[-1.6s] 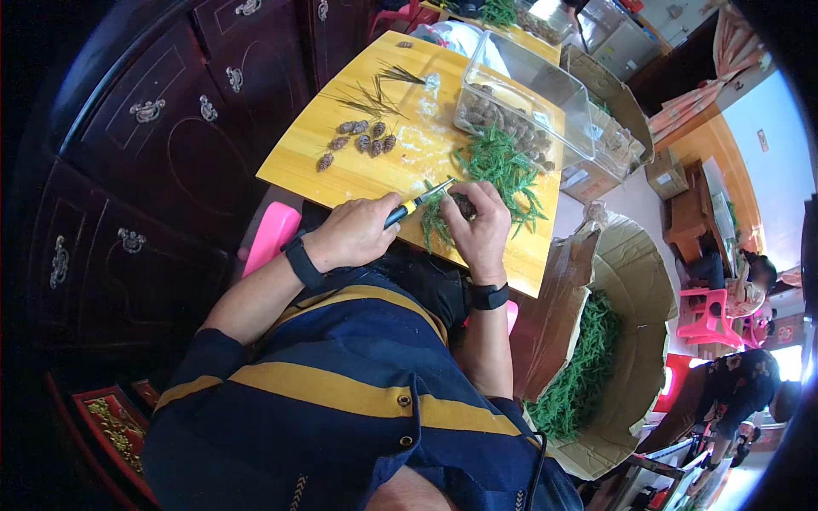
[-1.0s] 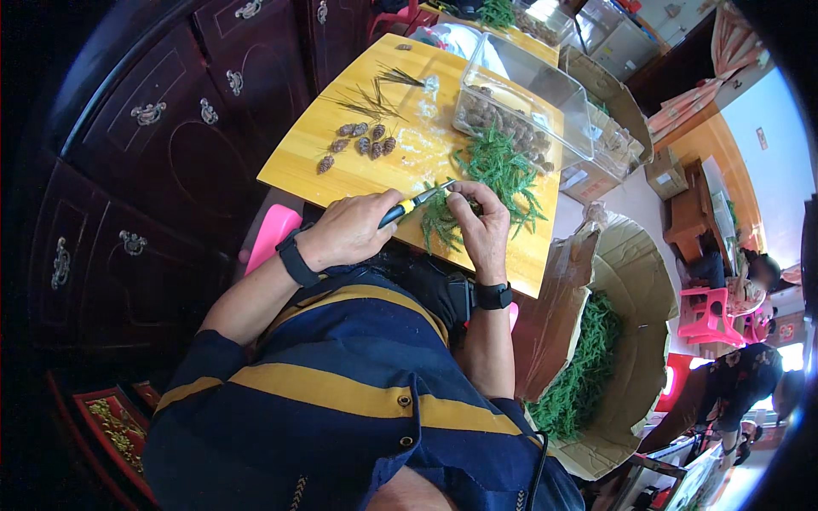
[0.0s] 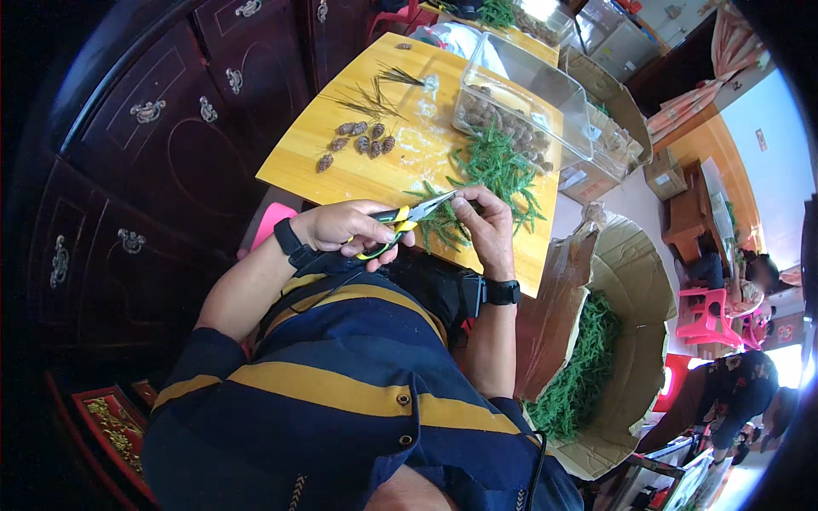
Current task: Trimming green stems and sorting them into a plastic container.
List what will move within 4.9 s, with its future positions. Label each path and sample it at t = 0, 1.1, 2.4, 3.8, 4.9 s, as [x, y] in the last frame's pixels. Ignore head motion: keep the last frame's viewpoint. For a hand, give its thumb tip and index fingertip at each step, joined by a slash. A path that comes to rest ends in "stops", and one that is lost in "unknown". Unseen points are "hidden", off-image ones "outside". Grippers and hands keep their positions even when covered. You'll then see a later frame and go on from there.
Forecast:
yellow and black needle-nose pliers: [404, 218] [401, 201] [401, 205] [385, 195] [420, 198]
green sprig with pine cone attached: [447, 218] [443, 215] [454, 216] [475, 233] [493, 238]
left hand: [393, 236]/[407, 242] [373, 216]/[395, 183] [379, 221]/[391, 199] [373, 213]/[375, 192] [414, 211]/[413, 188]
right hand: [454, 201]/[454, 199] [450, 200]/[450, 200] [454, 208]/[453, 201] [467, 239]/[472, 235] [522, 197]/[527, 181]

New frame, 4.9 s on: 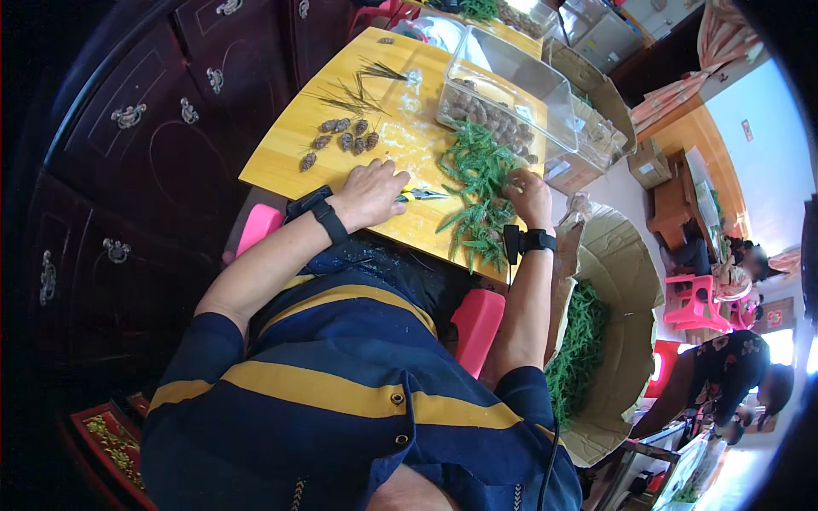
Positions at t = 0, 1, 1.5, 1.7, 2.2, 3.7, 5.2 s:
yellow and black needle-nose pliers: [405, 194] [396, 189] [384, 183] hidden hidden [374, 186] [374, 186]
green fern-like sprig: [511, 187] [523, 160] [446, 194] [429, 192] [413, 175] [405, 203] [424, 192]
small brown pine cone: [321, 142] [321, 142] [321, 142] [321, 142] [321, 142] [321, 142] [397, 154]
left hand: [400, 207]/[397, 184] [396, 205]/[386, 183] [408, 192]/[396, 171] [422, 198]/[411, 181] [402, 175]/[394, 181] [400, 192]/[393, 190] [372, 173]/[375, 177]
right hand: [507, 190]/[511, 173] [515, 163]/[518, 156] [458, 180]/[454, 184] [443, 179]/[437, 184] [432, 185]/[430, 180] [415, 199]/[419, 195] [442, 189]/[451, 181]

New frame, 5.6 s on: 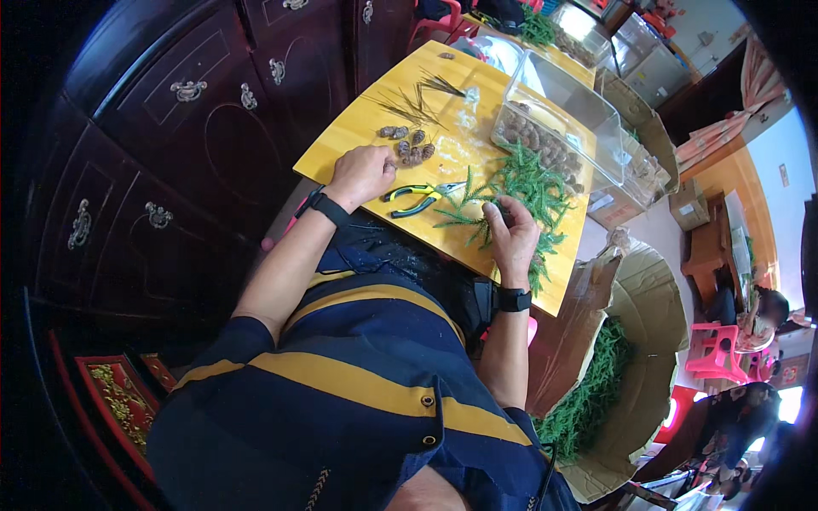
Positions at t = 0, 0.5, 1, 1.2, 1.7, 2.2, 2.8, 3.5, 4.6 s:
green fern-like sprig: [470, 211] [473, 208] [474, 205] [471, 204] [465, 204] [462, 201] [458, 198] [461, 204] [450, 225]
small brown pine cone: [412, 157] [431, 181] [454, 211] [454, 211] [455, 209] [455, 205] [454, 205] hidden [448, 229]
left hand: [389, 167]/[387, 162] [417, 169]/[428, 163] [452, 212]/[459, 207] [453, 211]/[459, 208] [452, 207]/[461, 204] [445, 204]/[454, 180] [449, 210]/[453, 191] [457, 219]/[457, 200] [451, 205]/[448, 207]
right hand: [489, 207]/[500, 200] [488, 206]/[499, 199] [481, 206]/[491, 198] [478, 206]/[489, 198] [471, 209]/[477, 204] [470, 204]/[470, 200] [465, 204]/[463, 200] [473, 207]/[476, 201] [455, 214]/[455, 209]

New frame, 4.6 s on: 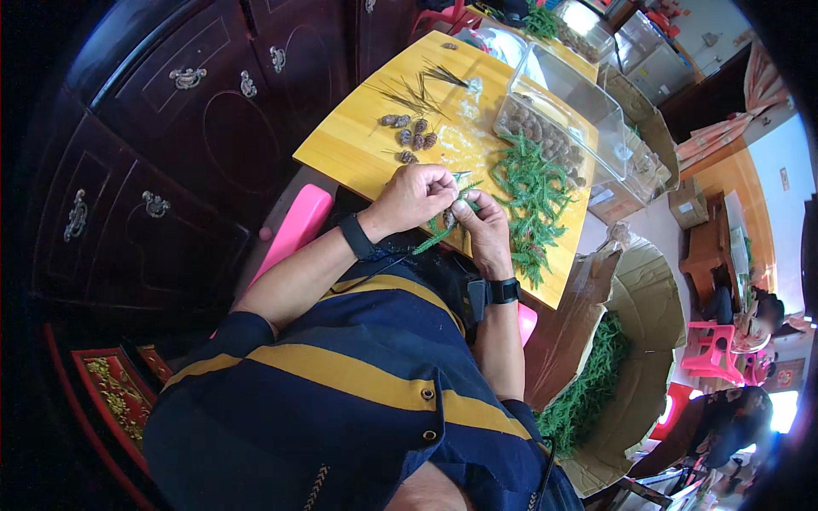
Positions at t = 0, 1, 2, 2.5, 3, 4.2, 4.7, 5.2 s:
small brown pine cone: [450, 218] [455, 214] [458, 218] [458, 213] hidden [461, 217] [469, 217] hidden
right hand: [456, 204]/[457, 199] [460, 202]/[454, 202] [467, 204]/[460, 205] [464, 200]/[459, 201] [459, 200]/[459, 197] [464, 206]/[462, 206] [477, 204]/[471, 204] [463, 212]/[466, 211]

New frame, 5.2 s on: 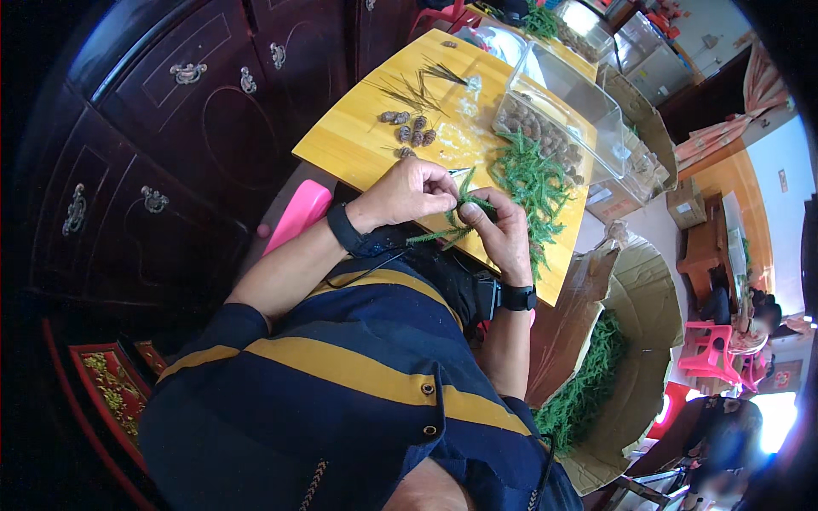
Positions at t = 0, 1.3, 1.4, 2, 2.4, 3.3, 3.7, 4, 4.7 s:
green fern-like sprig: [460, 215] [477, 234] [474, 234] [462, 211] [469, 221] [477, 215] [471, 201] [462, 196] [467, 222]
small brown pine cone: hidden [484, 234] [481, 232] hidden hidden [480, 212] [471, 200] hidden hidden
left hand: [453, 204]/[452, 201] [461, 201]/[460, 203] [460, 201]/[458, 203] [449, 191]/[447, 194] [453, 199]/[449, 202] [460, 193]/[457, 197] [452, 184]/[447, 190] [447, 177]/[443, 180] [455, 196]/[452, 201]
right hand: [462, 208]/[464, 207] [482, 207]/[472, 210] [483, 207]/[468, 201] [458, 212]/[463, 189] [481, 207]/[468, 193] [488, 197]/[476, 202] [488, 191]/[502, 170] [450, 218]/[469, 168] [469, 215]/[461, 214]

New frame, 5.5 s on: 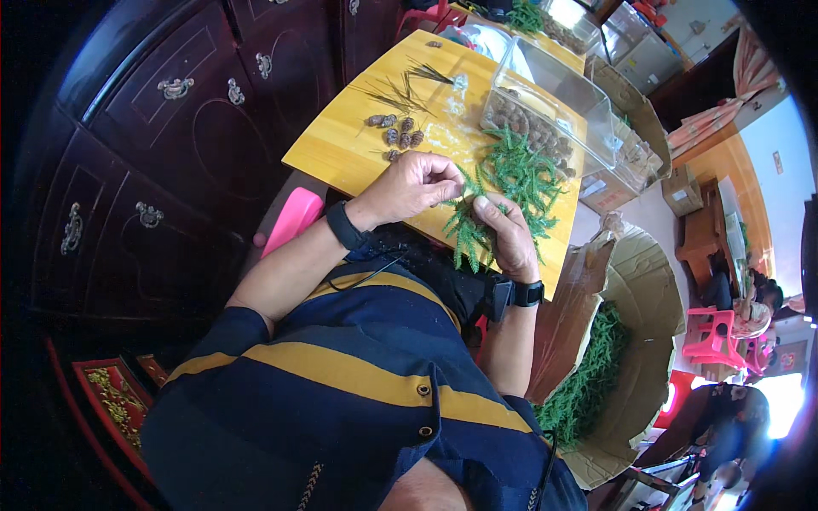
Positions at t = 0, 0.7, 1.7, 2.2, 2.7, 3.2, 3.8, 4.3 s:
yellow and black needle-nose pliers: [440, 172] [440, 172] [440, 172] [421, 182] [431, 183] [438, 194] [439, 196] [444, 197]
green fern-like sprig: [469, 221] [479, 217] [473, 217] [478, 212] [482, 214] [477, 211] [475, 215] [493, 220]
left hand: [462, 190]/[464, 192] [446, 170]/[440, 179] [442, 174]/[437, 176] [414, 199]/[408, 176] [407, 206]/[407, 194] [404, 215]/[417, 192] [409, 214]/[420, 194] [417, 216]/[429, 202]
right hand: [475, 206]/[469, 205] [486, 197]/[479, 200] [476, 200]/[468, 192] [488, 191]/[482, 189] [495, 187]/[490, 185] [491, 186]/[495, 191] [486, 190]/[489, 199] [503, 189]/[489, 182]

